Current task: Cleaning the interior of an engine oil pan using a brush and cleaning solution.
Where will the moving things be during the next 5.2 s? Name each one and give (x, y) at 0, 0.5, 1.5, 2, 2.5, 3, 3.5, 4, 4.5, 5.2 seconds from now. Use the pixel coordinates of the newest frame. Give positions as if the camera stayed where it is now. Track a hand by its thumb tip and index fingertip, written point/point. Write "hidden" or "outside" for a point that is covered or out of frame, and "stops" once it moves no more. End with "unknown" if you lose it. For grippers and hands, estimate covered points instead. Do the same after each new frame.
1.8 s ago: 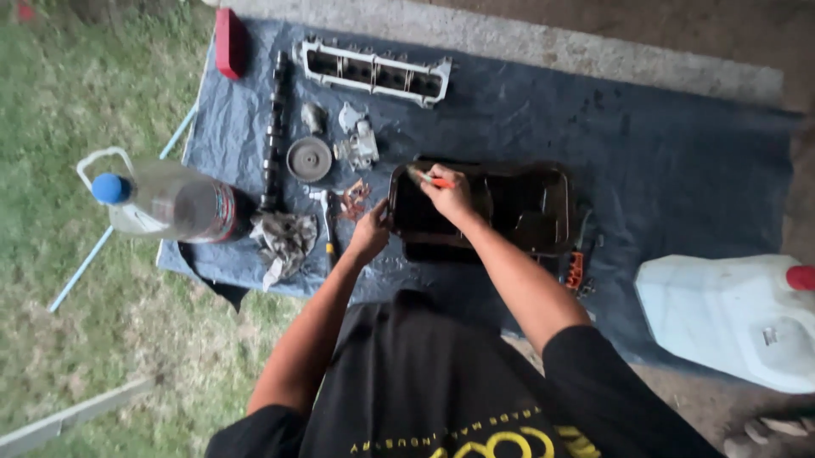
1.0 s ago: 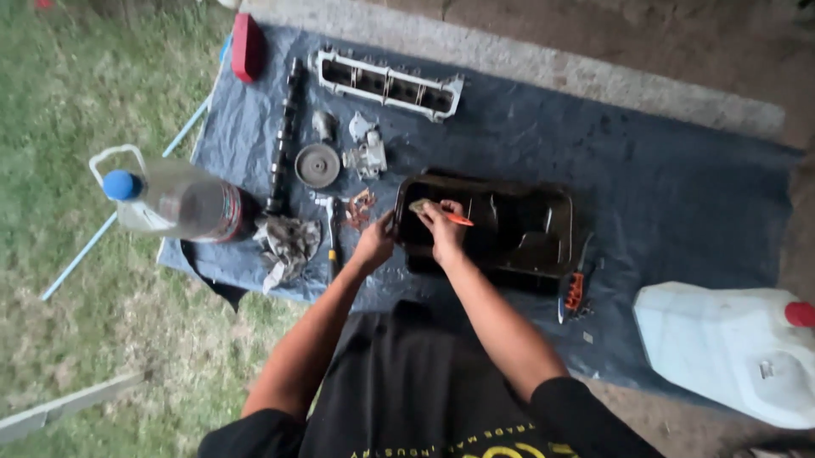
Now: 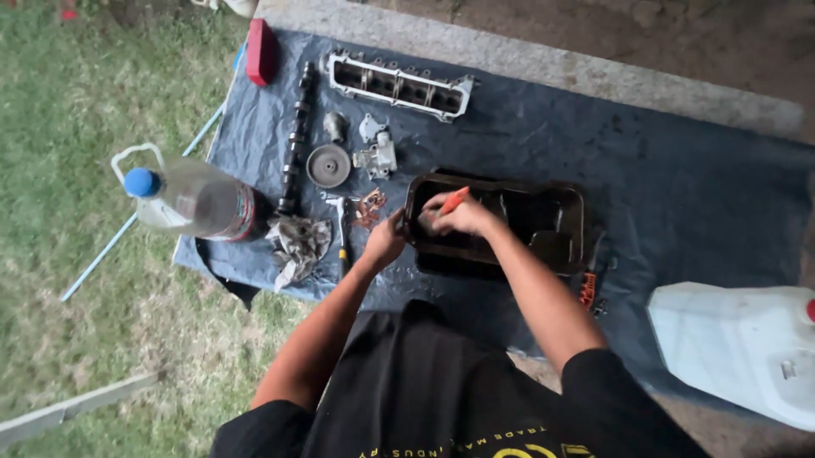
orange-handled paintbrush: (444, 209) (450, 203) (456, 199) (443, 208) (443, 223) (443, 219) (450, 198) (477, 192) (454, 219) (467, 219)
right hand: (431, 228)/(424, 206) (429, 206)/(429, 189) (432, 198)/(437, 188) (421, 218)/(421, 205) (425, 237)/(421, 220) (432, 222)/(427, 216) (433, 209)/(434, 198) (468, 201)/(463, 185) (456, 229)/(456, 224) (450, 227)/(453, 215)

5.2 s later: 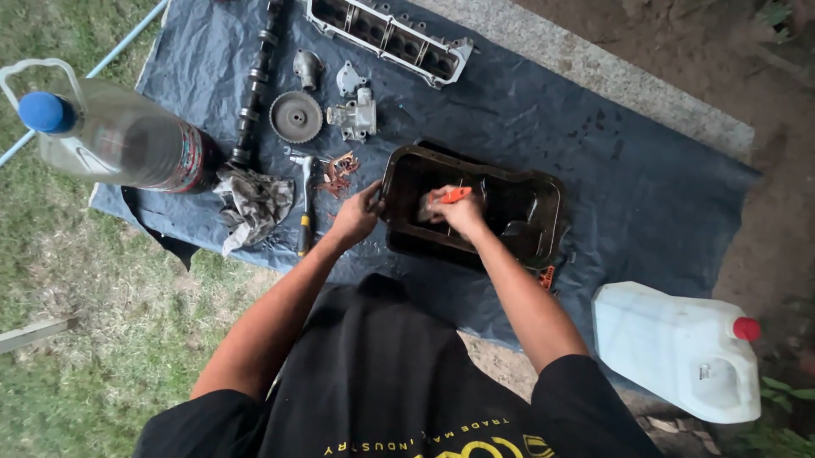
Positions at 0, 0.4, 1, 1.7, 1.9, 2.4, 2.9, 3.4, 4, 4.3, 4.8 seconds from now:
orange-handled paintbrush: (446, 200) (483, 216) (475, 178) (478, 197) (483, 206) (448, 191) (419, 185) (446, 199) (438, 193) (435, 191) (437, 180)
right hand: (427, 206)/(431, 193) (472, 230)/(465, 218) (467, 185)/(473, 181) (464, 210)/(463, 201) (470, 223)/(469, 213) (436, 206)/(444, 205) (412, 203)/(417, 202) (446, 222)/(454, 220) (440, 212)/(447, 215) (445, 208)/(451, 205) (440, 197)/(445, 199)

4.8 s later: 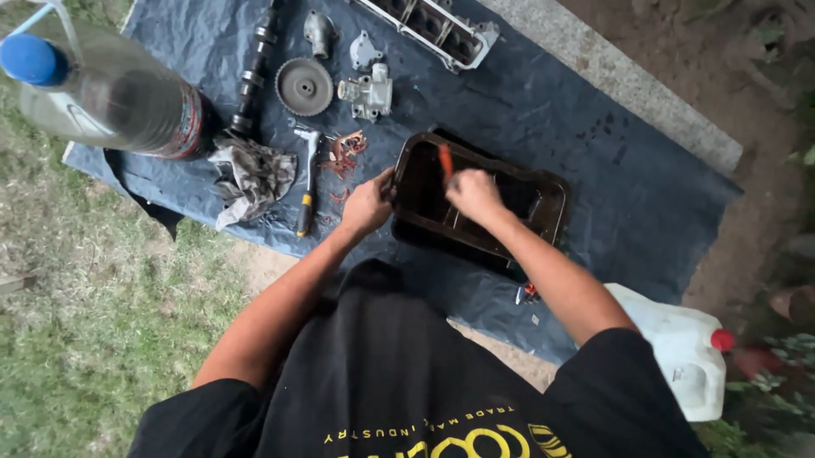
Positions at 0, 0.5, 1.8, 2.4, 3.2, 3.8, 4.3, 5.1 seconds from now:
orange-handled paintbrush: (448, 172) (450, 168) (448, 191) (440, 193) (453, 186) (451, 189) (443, 196) (488, 198)
right hand: (450, 190)/(454, 191) (452, 185)/(451, 163) (449, 191)/(448, 192) (430, 204)/(434, 201) (444, 186)/(443, 183) (444, 189)/(446, 190) (437, 188)/(440, 188) (472, 202)/(479, 215)

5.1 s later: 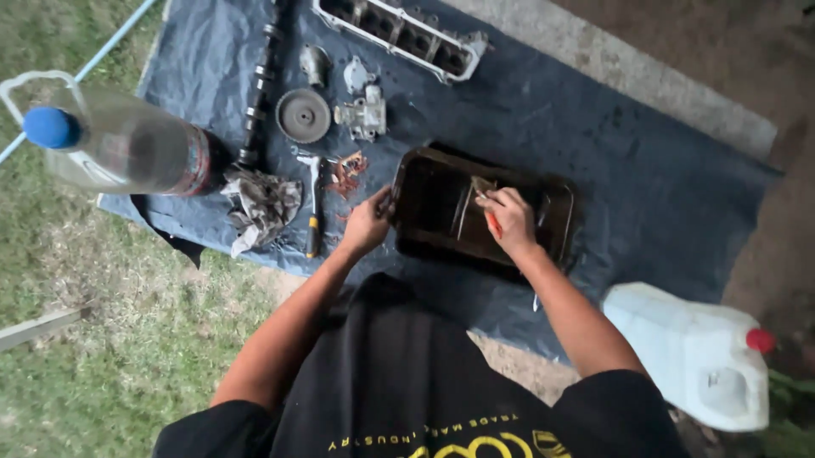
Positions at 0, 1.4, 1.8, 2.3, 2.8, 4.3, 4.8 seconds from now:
orange-handled paintbrush: (488, 207) (488, 219) (506, 220) (476, 200) (461, 199) (543, 244) (551, 239)
right hand: (472, 213)/(481, 225) (470, 231)/(472, 218) (501, 239)/(506, 234) (470, 220)/(477, 201) (447, 203)/(459, 198) (530, 243)/(531, 237) (540, 240)/(543, 230)

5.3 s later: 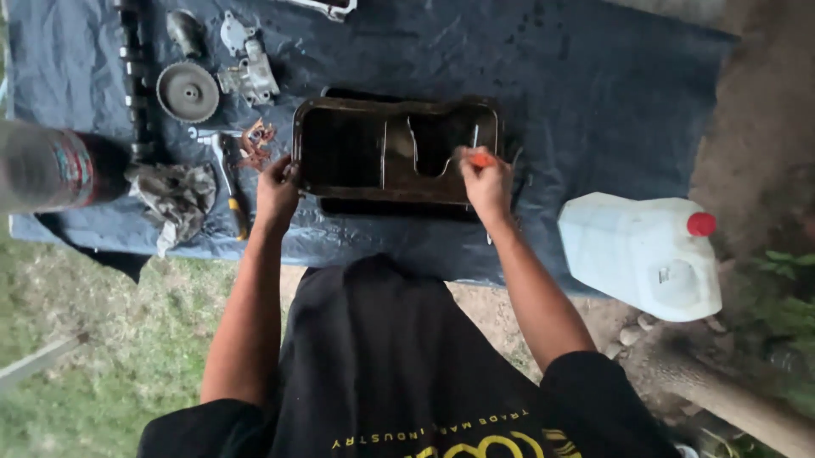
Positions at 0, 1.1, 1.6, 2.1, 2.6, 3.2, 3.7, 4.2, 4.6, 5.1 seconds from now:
orange-handled paintbrush: (474, 159) (465, 148) (479, 151) (481, 149) (447, 134) (485, 118) (493, 118) (492, 102) (472, 134) (464, 140)
dark metal engine oil pan: (397, 151) (374, 144) stops
left hand: (294, 163)/(296, 153) (338, 190)/(336, 186) (334, 186)/(337, 180) (342, 193)/(339, 180) (347, 197)/(342, 182) (346, 196)/(340, 181) (350, 197)/(344, 179) (353, 198)/(346, 180) (346, 189)/(343, 180) (343, 191)/(343, 181)
right hand: (462, 159)/(465, 155) (457, 162)/(467, 137) (475, 165)/(478, 150) (478, 160)/(484, 155) (441, 141)/(442, 133) (478, 113)/(484, 112) (485, 124)/(491, 110) (485, 111)/(490, 106) (470, 134)/(463, 127) (451, 123)/(451, 118)

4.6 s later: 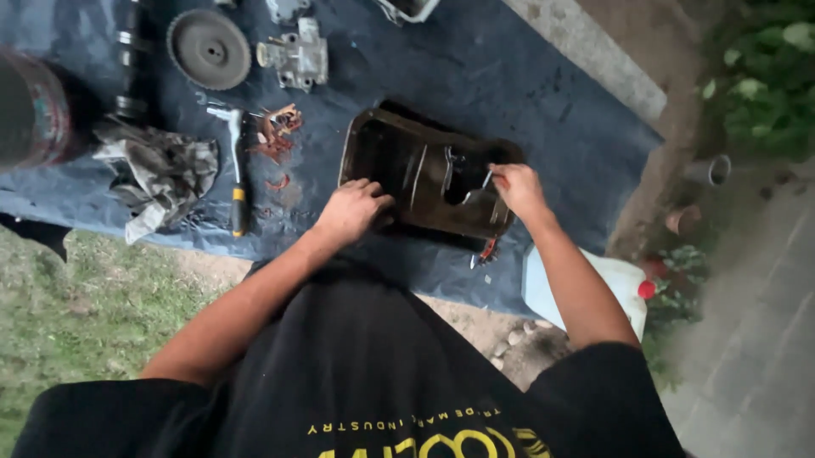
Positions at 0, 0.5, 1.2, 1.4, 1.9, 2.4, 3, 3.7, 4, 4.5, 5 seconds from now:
orange-handled paintbrush: (497, 178) (499, 188) (507, 170) (516, 176) (527, 203) (497, 195) (501, 182) (489, 170) (494, 169) (484, 171) (479, 167)
right hand: (495, 178)/(489, 169) (492, 170)/(490, 163) (496, 163)/(503, 160) (512, 164)/(523, 167) (525, 199)/(532, 199) (503, 210)/(505, 204) (494, 193)/(489, 193) (493, 190)/(491, 182) (495, 185)/(492, 182) (487, 188)/(486, 182) (487, 179)/(488, 175)

